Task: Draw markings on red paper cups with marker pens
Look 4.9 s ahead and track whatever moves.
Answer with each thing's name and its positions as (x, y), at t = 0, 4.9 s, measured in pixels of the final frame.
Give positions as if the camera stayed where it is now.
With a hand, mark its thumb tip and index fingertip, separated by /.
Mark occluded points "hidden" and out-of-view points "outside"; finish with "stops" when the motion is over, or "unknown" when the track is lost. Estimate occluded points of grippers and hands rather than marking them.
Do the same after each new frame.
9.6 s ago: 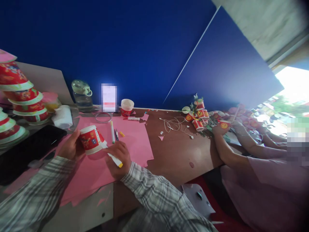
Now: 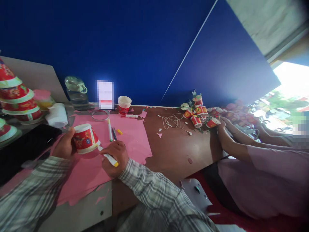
left hand: (72, 128)/(85, 127) (81, 128)/(90, 131)

